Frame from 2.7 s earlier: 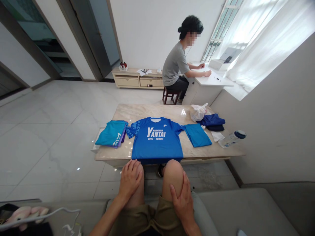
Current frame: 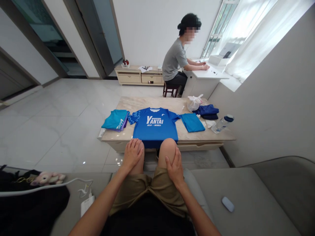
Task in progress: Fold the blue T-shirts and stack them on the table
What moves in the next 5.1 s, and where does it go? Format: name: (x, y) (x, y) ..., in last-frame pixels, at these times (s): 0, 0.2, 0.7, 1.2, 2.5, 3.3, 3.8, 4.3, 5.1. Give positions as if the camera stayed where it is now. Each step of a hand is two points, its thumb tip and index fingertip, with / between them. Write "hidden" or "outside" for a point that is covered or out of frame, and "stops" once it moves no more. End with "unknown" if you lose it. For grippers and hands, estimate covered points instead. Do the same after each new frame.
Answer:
royal blue Yantai Marathon T-shirt: (155, 124) (155, 124) (155, 124) (155, 124) (155, 124) (154, 127) (153, 128) stops
left hand: (141, 148)/(142, 141) (141, 149)/(142, 141) (136, 151)/(136, 142) (135, 151)/(135, 143) (137, 144)/(138, 138) (146, 133)/(145, 121) (146, 133)/(143, 125) (150, 131)/(150, 126) (150, 133)/(152, 123)
right hand: (167, 157)/(177, 147) (167, 157)/(177, 147) (171, 156)/(180, 148) (169, 154)/(177, 147) (172, 153)/(181, 146) (160, 132)/(161, 121) (164, 126)/(165, 124) (181, 123)/(182, 124) (183, 122)/(185, 124)

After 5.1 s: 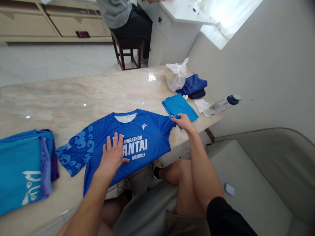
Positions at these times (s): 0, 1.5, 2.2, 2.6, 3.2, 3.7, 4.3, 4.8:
left hand: (125, 158)/(121, 136) (123, 158)/(115, 135) (98, 145)/(86, 133) (66, 158)/(58, 156) (105, 143)/(100, 138) (120, 152)/(115, 138) (122, 146)/(115, 133) (116, 141)/(107, 131)
right hand: (171, 118)/(176, 121) (148, 132)/(146, 126) (142, 128)/(141, 117) (156, 116)/(156, 108) (157, 121)/(158, 117) (158, 129)/(156, 125) (146, 135)/(140, 128) (143, 135)/(138, 125)

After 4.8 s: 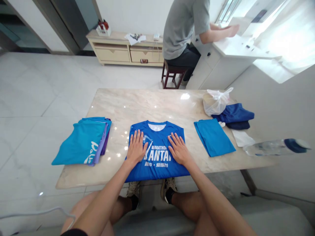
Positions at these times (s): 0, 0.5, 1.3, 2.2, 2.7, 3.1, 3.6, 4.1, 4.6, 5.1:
royal blue Yantai Marathon T-shirt: (157, 151) (157, 151) (155, 151) (152, 160) (152, 158) (152, 156) (152, 155) (151, 155) (151, 157) (151, 133)
left hand: (147, 143)/(142, 132) (143, 146)/(145, 137) (141, 142)/(143, 133) (137, 162)/(139, 149) (137, 162)/(139, 149) (137, 159)/(139, 147) (138, 159)/(140, 147) (130, 144)/(126, 134) (132, 146)/(128, 143) (126, 97)/(121, 98)
right hand: (169, 147)/(167, 136) (170, 145)/(169, 135) (168, 141)/(167, 132) (167, 158)/(166, 147) (166, 158)/(165, 147) unknown

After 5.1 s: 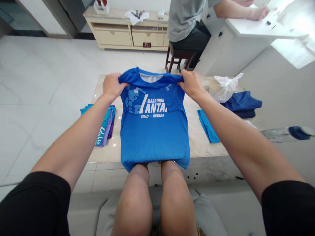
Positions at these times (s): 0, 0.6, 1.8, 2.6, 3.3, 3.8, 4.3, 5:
royal blue Yantai Marathon T-shirt: (154, 119) (154, 126) (156, 132) (156, 132) (156, 132) (156, 129) (155, 126) (155, 126)
left hand: (129, 81)/(123, 83) (125, 142)/(131, 141) (138, 208)/(146, 197) (134, 217)/(142, 200) (133, 215)/(141, 204) (143, 150)/(146, 146) (140, 138)/(140, 137) (129, 112)/(125, 110)
right hand: (177, 77)/(182, 81) (187, 132)/(181, 130) (185, 211)/(192, 186) (189, 222)/(195, 192) (191, 225)/(196, 198) (180, 149)/(175, 145) (180, 134)/(177, 134) (179, 100)/(182, 101)

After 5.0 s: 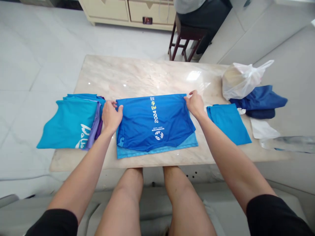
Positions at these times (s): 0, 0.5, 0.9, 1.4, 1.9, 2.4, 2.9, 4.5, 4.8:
royal blue Yantai Marathon T-shirt: (155, 125) (155, 126) (159, 139) (161, 145) (161, 145) (161, 145) (161, 145) hidden (157, 131)
left hand: (122, 107)/(117, 103) (143, 130)/(141, 117) (143, 158)/(146, 150) (135, 210)/(138, 205) (134, 222)/(134, 220) (129, 230)/(132, 229) (127, 227)/(130, 230) (140, 221)/(140, 215) (162, 198)/(162, 189)
right hand: (185, 94)/(189, 95) (175, 121)/(176, 110) (187, 149)/(187, 138) outside/(200, 223) outside/(204, 227) outside/(205, 222) outside/(197, 224) unknown

